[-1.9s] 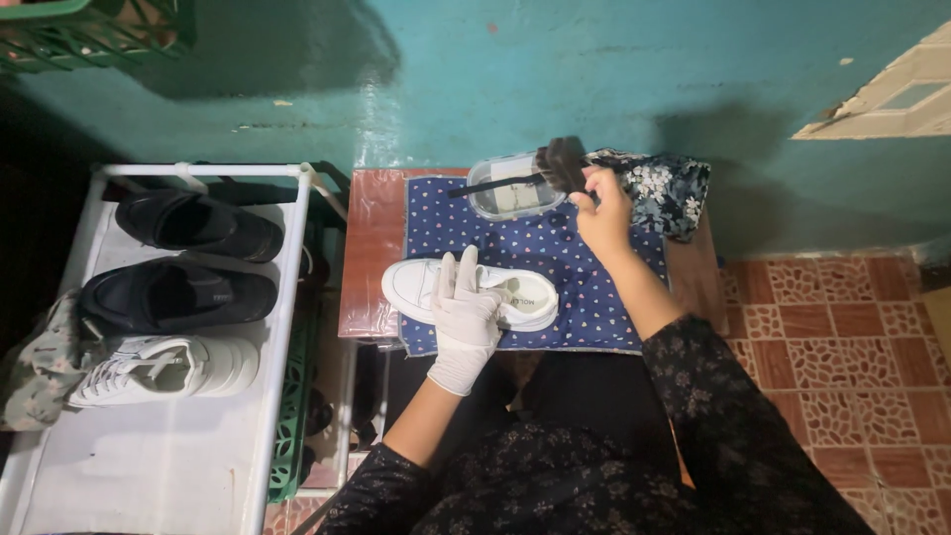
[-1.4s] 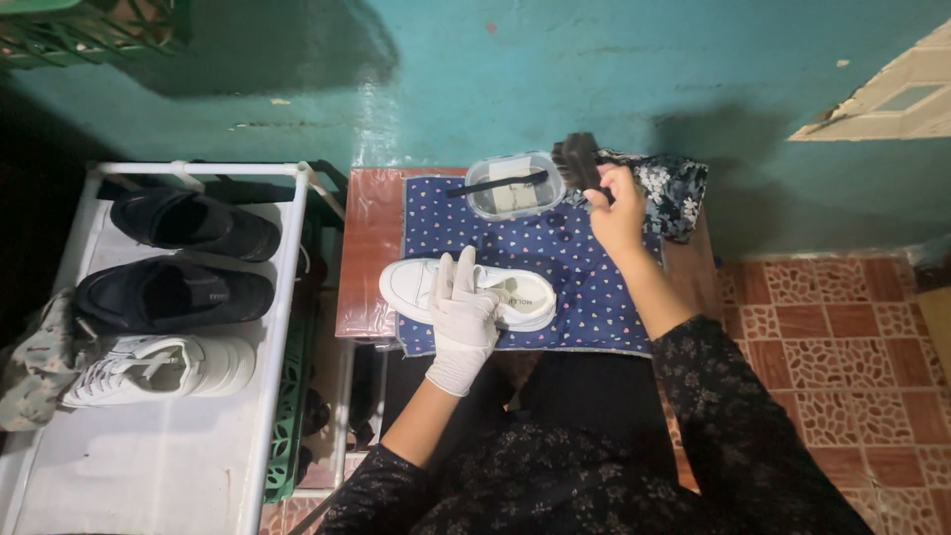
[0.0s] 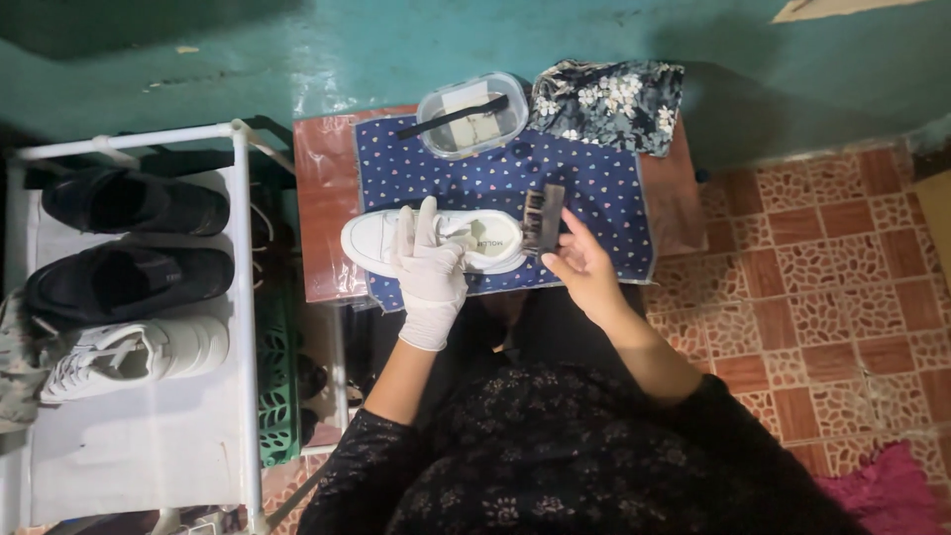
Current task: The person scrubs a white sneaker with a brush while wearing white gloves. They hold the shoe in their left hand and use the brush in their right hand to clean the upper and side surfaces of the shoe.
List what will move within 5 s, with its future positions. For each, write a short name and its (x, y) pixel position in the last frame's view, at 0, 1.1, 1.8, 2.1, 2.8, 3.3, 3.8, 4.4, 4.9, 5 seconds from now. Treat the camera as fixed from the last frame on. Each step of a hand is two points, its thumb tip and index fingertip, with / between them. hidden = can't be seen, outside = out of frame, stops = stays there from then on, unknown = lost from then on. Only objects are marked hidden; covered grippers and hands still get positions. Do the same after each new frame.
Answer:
dark scrubbing brush: (544, 218) (544, 232) (543, 242) (541, 233) (541, 234) (552, 218) (546, 225) stops
right hand: (541, 257)/(564, 210) (537, 266)/(567, 224) (530, 282)/(574, 232) (535, 272)/(565, 221) (539, 271)/(564, 223) (546, 263)/(577, 211) (544, 267)/(571, 217) (543, 270)/(571, 217) (541, 267)/(553, 222) (544, 266)/(555, 222)

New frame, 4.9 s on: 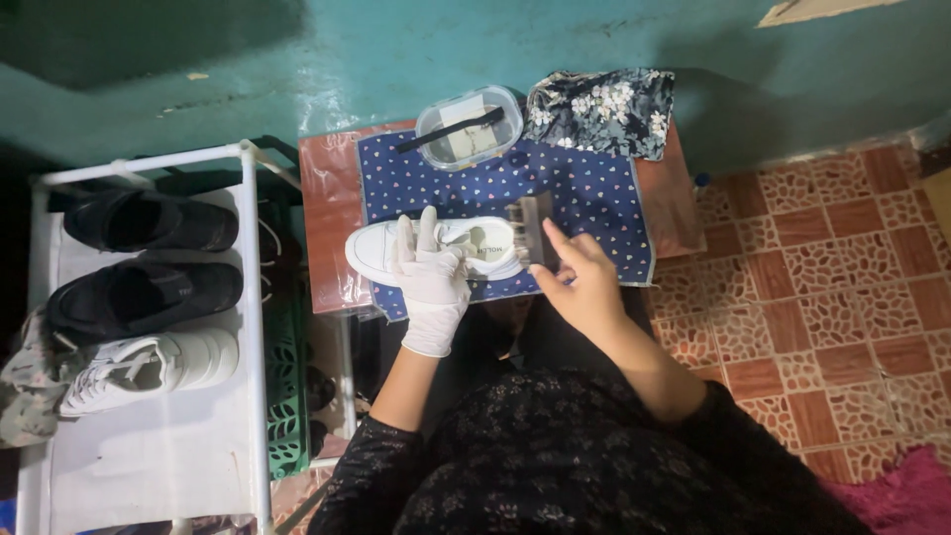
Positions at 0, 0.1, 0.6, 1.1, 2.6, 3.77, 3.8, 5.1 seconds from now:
left hand: (470, 262)/(427, 226) (470, 260)/(427, 225) (469, 260)/(426, 226) (469, 259)/(427, 227) (469, 260)/(430, 231) (466, 260)/(428, 234) (465, 261)/(428, 235) (465, 241)/(429, 219)
right hand: (537, 268)/(547, 223) (540, 268)/(548, 223) (541, 270)/(552, 226) (544, 270)/(551, 226) (547, 263)/(559, 222) (546, 262)/(552, 222) (547, 261)/(552, 223) (516, 272)/(569, 218)

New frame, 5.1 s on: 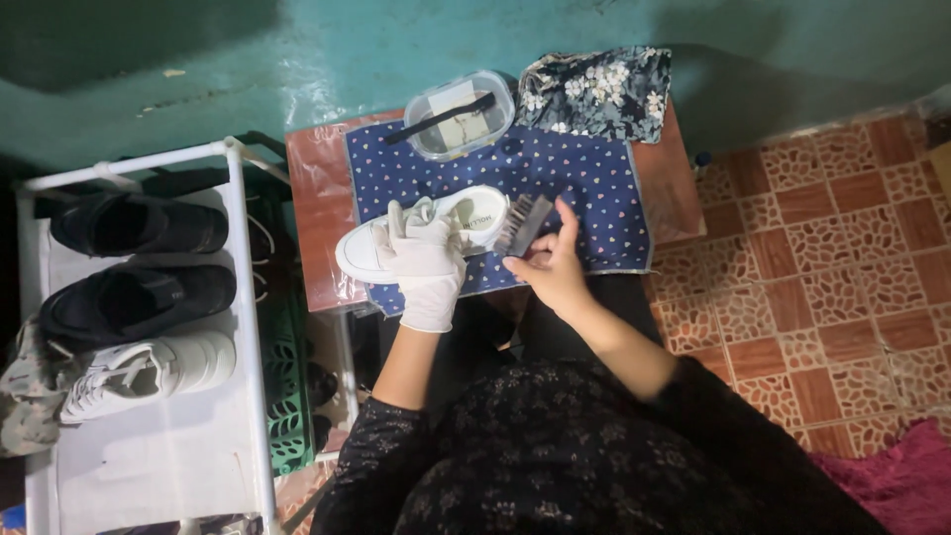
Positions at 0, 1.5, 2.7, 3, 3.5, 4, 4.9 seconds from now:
dark scrubbing brush: (522, 226) (504, 243) (516, 240) (528, 228) (523, 234) (512, 241) (525, 225)
left hand: (458, 231)/(420, 209) (456, 228)/(419, 208) (452, 223)/(416, 206) (452, 219)/(416, 203) (451, 217)/(415, 204) (445, 212)/(410, 200) (443, 246)/(407, 213)
right hand: (509, 261)/(561, 203) (482, 277)/(540, 224) (497, 263)/(553, 216) (509, 251)/(564, 204) (502, 257)/(558, 206) (493, 266)/(546, 213) (539, 242)/(539, 213)

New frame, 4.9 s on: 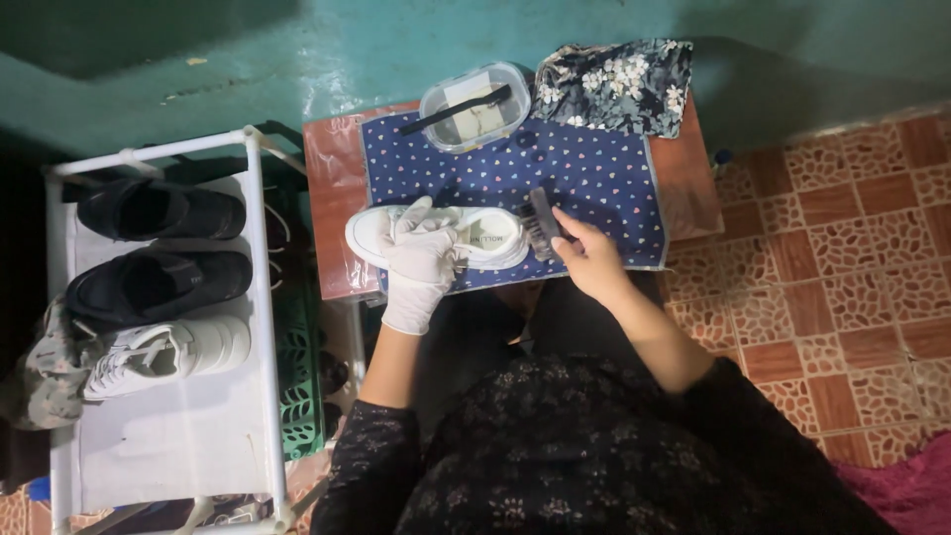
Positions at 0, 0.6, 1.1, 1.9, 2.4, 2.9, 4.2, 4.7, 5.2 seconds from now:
white sneaker: (437, 238) (437, 242) (438, 241) (436, 239) (436, 241) (435, 242) (432, 265) stops
dark scrubbing brush: (541, 223) (535, 212) (540, 216) (513, 201) (506, 200) (504, 199) (490, 219) (496, 233) (513, 212)
left hand: (458, 242)/(423, 209) (451, 240)/(422, 207) (455, 241)/(424, 209) (452, 238)/(415, 213) (455, 238)/(414, 214) (456, 240)/(409, 218) (467, 300)/(472, 295) (470, 281)/(469, 290) (464, 290)/(466, 299)
right hand: (555, 241)/(556, 211) (558, 224)/(554, 203) (553, 242)/(554, 214) (554, 209)/(536, 188) (545, 210)/(521, 189) (542, 202)/(516, 187) (533, 217)/(505, 204) (539, 234)/(514, 217) (556, 219)/(535, 198)

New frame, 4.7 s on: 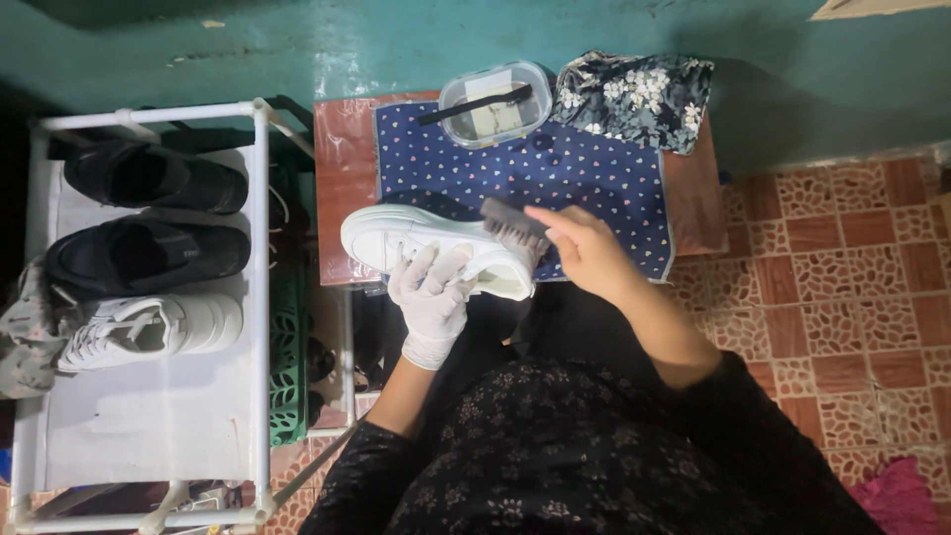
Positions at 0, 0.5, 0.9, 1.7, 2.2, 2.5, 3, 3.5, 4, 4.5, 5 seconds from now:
dark scrubbing brush: (514, 226) (534, 206) (531, 185) (562, 188) (578, 190) stops
left hand: (477, 273)/(476, 282) (470, 282)/(471, 291) (470, 301)/(475, 295) (467, 299)/(472, 294) (471, 291)/(467, 302) (473, 292)/(469, 302) (470, 296)/(475, 298) (474, 294)/(477, 294) (470, 303)/(477, 294) (473, 298)/(482, 294) (482, 284)/(492, 290)
right hand: (552, 232)/(528, 213) (570, 218)/(552, 195) (570, 200)/(550, 179) (543, 184)/(542, 179) (490, 218)/(469, 219) (495, 223)/(470, 222) (491, 221)/(469, 221) (508, 202)/(488, 195) (552, 187)/(538, 173) (673, 169)/(674, 149) (755, 180)/(757, 155)

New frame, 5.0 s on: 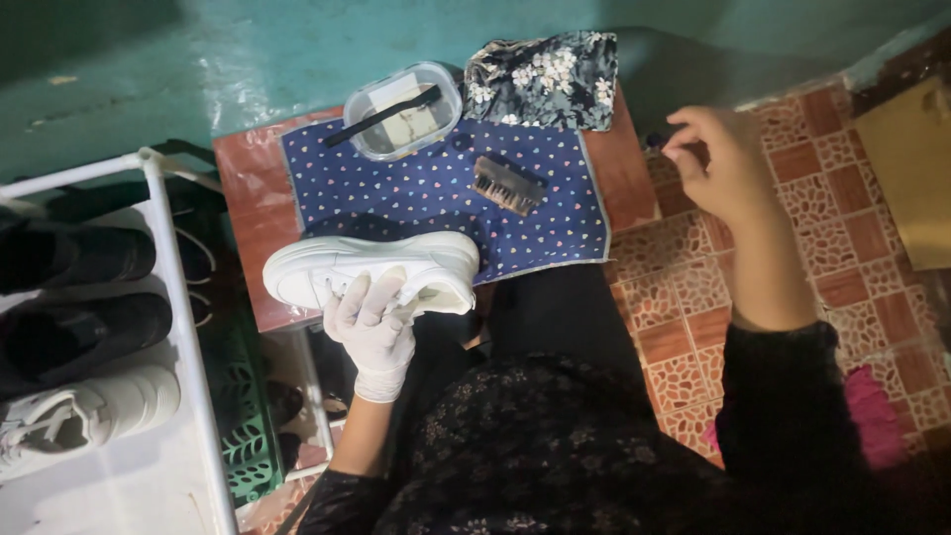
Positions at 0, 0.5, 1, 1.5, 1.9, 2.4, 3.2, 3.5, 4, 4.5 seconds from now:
left hand: (418, 306)/(423, 314) (407, 320)/(411, 294) (391, 309)/(393, 320) (398, 309)/(402, 313) (405, 303)/(407, 321) (426, 299)/(418, 311) (406, 314)/(413, 292) (394, 309)/(400, 302) stops
right hand: (671, 148)/(666, 124) (696, 145)/(695, 118) (660, 143)/(658, 119) (599, 140)/(592, 117) (586, 138)/(580, 114) (650, 122)/(658, 87) (700, 129)/(719, 101) (702, 130)/(721, 103) (694, 83)/(703, 51) outside

